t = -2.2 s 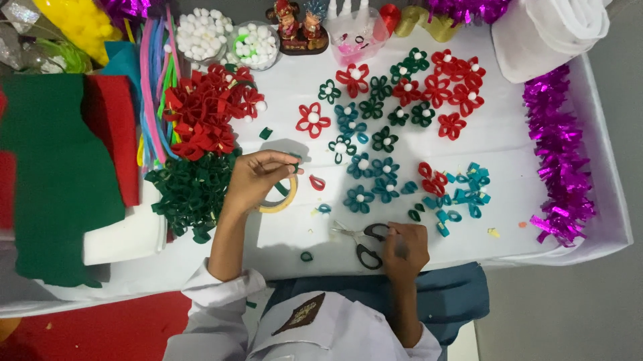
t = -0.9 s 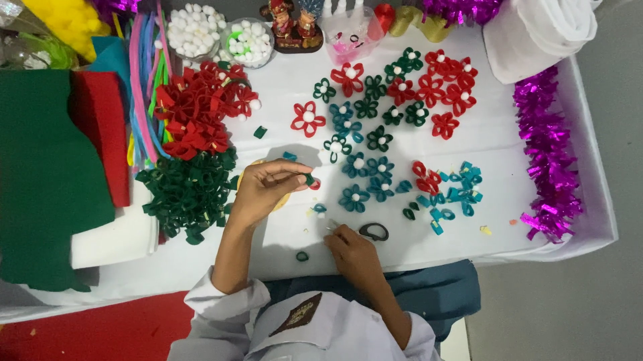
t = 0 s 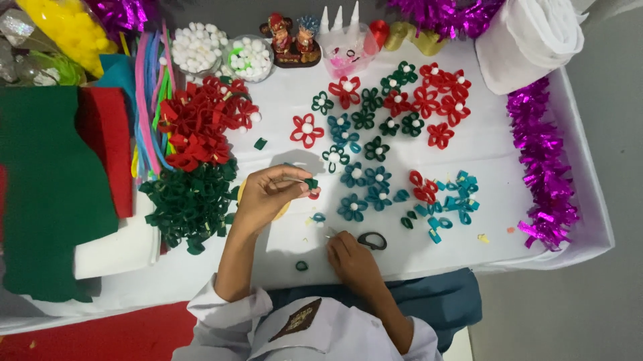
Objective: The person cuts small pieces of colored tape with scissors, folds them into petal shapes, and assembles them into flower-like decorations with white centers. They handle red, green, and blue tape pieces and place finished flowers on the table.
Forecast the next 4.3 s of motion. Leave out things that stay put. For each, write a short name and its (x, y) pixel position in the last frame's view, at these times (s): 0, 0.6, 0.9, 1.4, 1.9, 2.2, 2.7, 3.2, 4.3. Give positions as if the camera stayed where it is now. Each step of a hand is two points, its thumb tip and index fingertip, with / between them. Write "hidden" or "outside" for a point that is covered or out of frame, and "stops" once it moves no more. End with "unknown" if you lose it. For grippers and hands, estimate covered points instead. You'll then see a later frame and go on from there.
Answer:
green felt petal strip: (311, 183) (329, 204) (334, 211) (342, 219) (342, 219) (345, 223) (343, 224) (349, 224) (360, 221)
left hand: (306, 187)/(308, 176) (326, 210)/(321, 198) (332, 214)/(330, 200) (339, 220)/(338, 213) (338, 220)/(336, 212) (343, 227)/(342, 219) (347, 231)/(342, 219) (349, 230)/(345, 223) (347, 227)/(354, 219)
right hand: (327, 245)/(330, 245) (356, 210)/(346, 217) (353, 210)/(356, 211) (355, 219)/(351, 220) (359, 223)/(348, 220) (360, 229)/(350, 228) (366, 233)/(366, 221) (357, 225)/(358, 223) (370, 225)/(373, 221)

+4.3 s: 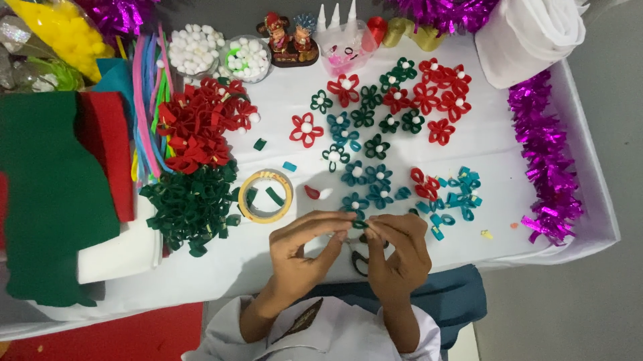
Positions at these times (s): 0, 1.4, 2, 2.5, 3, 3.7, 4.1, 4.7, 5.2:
yellow tape roll: (265, 196) (265, 196) (265, 196) (265, 196) (264, 191) (275, 216) (294, 238) (314, 251) (321, 253)
green felt petal strip: (360, 225) (413, 219) stops
left hand: (346, 232)/(352, 224) (283, 206)/(290, 197) (222, 194)/(213, 177) (247, 189)/(250, 172) (248, 179)/(248, 169) (266, 187)/(272, 176) (292, 208)/(302, 196) (311, 215)/(326, 208) (324, 217)/(335, 208)
right hand: (370, 228)/(372, 225) (428, 233)/(428, 224) (369, 245)/(373, 237) (370, 246)/(372, 239) (358, 256)/(368, 245) (347, 253)/(346, 240) (334, 234)/(329, 232) (351, 241)/(355, 250) (357, 252)/(356, 247)

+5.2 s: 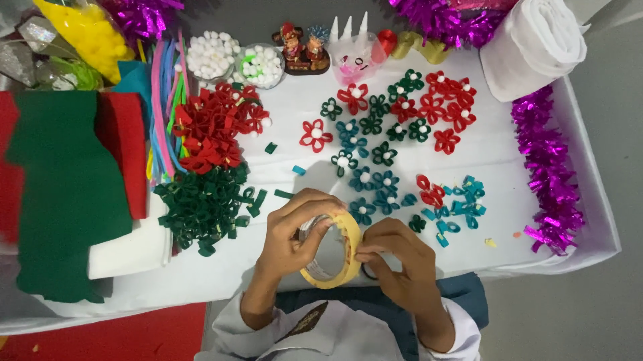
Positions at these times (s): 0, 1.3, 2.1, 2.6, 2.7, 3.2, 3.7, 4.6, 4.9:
yellow tape roll: (330, 248) (336, 286) (333, 284) (306, 238) (301, 237) (299, 243) (307, 256) (281, 250) (275, 240)
small yellow tape piece: hidden hidden hidden hidden hidden hidden hidden (344, 210) (340, 223)
left hand: (331, 216)/(341, 207) (344, 262)/(345, 258) (337, 266)/(347, 256) (310, 221)/(312, 215) (305, 220)/(305, 212) (307, 225)/(305, 219) (323, 236)/(321, 234) (299, 238)/(292, 211) (289, 220)/(293, 216)
right hand: (362, 252)/(360, 246) (369, 215)/(359, 224) (350, 255)/(348, 249) (374, 275)/(378, 244) (367, 278)/(378, 246) (379, 288)/(382, 262) (346, 293)/(360, 260) (359, 264)/(367, 250) (369, 268)/(376, 253)

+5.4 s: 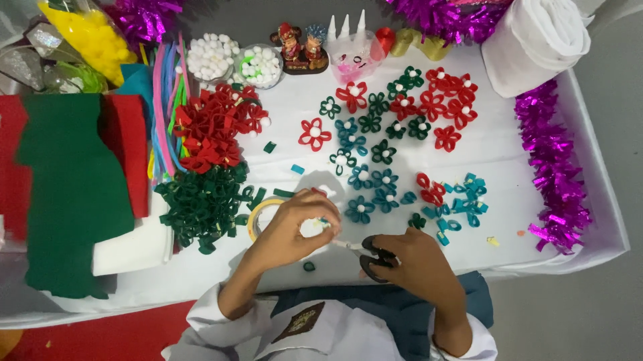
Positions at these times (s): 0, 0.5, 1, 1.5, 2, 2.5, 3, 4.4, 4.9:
black-handled scissors: (368, 254) (370, 241) (366, 244) (359, 251) (358, 255) (376, 247) (385, 238) (412, 221) (403, 226)
small yellow tape piece: (318, 223) (323, 189) (337, 203) (331, 207) (329, 211) (321, 201) (339, 209) (364, 217) (359, 222)
left hand: (341, 228)/(338, 231) (331, 221)/(325, 187) (345, 240)/(341, 203) (341, 243)/(336, 208) (342, 248)/(336, 212) (332, 219)/(325, 199) (338, 225)/(342, 206) (348, 245)/(337, 216) (357, 224)/(357, 218)
right hand: (369, 269)/(371, 250) (363, 258)/(377, 234) (370, 254)/(373, 235) (365, 256)/(367, 242) (364, 257)/(366, 246) (370, 257)/(387, 241) (360, 247)/(368, 237) (371, 209)/(392, 211) (360, 223)/(378, 217)

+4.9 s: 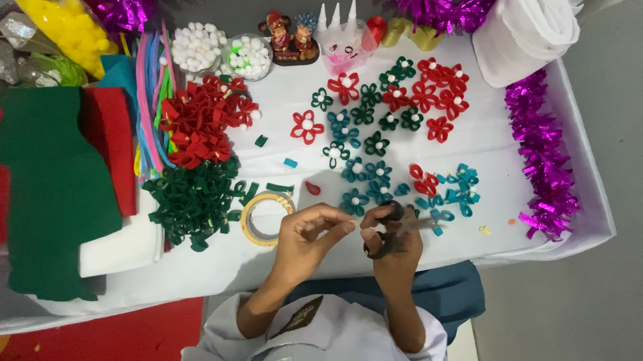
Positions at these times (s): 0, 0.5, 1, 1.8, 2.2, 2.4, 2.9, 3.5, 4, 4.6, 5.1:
black-handled scissors: (400, 228) (368, 239) (365, 239) (368, 256) (351, 247) stops
green felt petal strip: (280, 188) (280, 188) (280, 188) (280, 188) (280, 188) (280, 188) (280, 188) (298, 181) (312, 176) (339, 211) (336, 218)
small yellow tape piece: (355, 224) (342, 216) (337, 218) (314, 205) (303, 199) (300, 193) (271, 174) (280, 170) (294, 162) (319, 191) (315, 191)
tiny yellow tape snippet: hidden hidden hidden hidden (314, 185) hidden hidden hidden (272, 142) (297, 164) (299, 169)
left hand: (353, 225)/(353, 219) (342, 222)/(337, 206) (340, 222)/(336, 204) (327, 217)/(329, 220) (307, 199)/(314, 185) (306, 200)/(298, 169) (274, 198)/(250, 144) (286, 194)/(268, 154) (303, 182)/(272, 145) (333, 217)/(294, 163) (326, 216)/(294, 168)
right hand: (356, 224)/(374, 217) (351, 262)/(368, 243) (346, 268)/(369, 249) (365, 263)/(369, 254) (353, 269)/(360, 241) (350, 262)/(359, 239) (351, 258)/(359, 238) (352, 260)/(358, 245) (347, 241)/(347, 229) (345, 217)/(347, 201) (339, 220)/(338, 209)

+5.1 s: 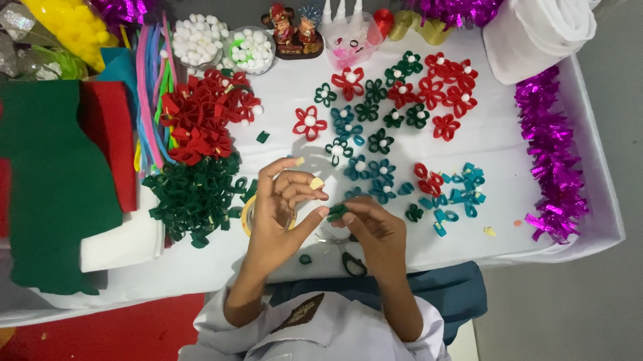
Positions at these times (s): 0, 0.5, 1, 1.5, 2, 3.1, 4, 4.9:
green felt petal strip: (337, 212) (335, 216) (343, 234) (341, 225) (325, 203) (330, 213) (334, 217) (340, 215)
small yellow tape piece: (315, 183) (332, 194) (346, 213) (348, 208) (314, 193) (320, 208) (324, 212) (329, 208)
tiny yellow tape snippet: (300, 160) (327, 173) (346, 188) (361, 194) hidden hidden hidden hidden
left hand: (327, 209)/(295, 159) (330, 226)/(321, 173) (339, 243)/(339, 184) (339, 235)/(348, 188) (327, 206)/(310, 187) (331, 218)/(310, 205) (335, 220)/(314, 208) (343, 220)/(321, 200)
right hand: (341, 213)/(339, 202) (341, 218)/(337, 208) (360, 193)/(355, 181) (371, 188)/(370, 190) (347, 208)/(349, 210) (346, 212)/(362, 216) (351, 215)/(352, 208) (356, 212)/(356, 217)

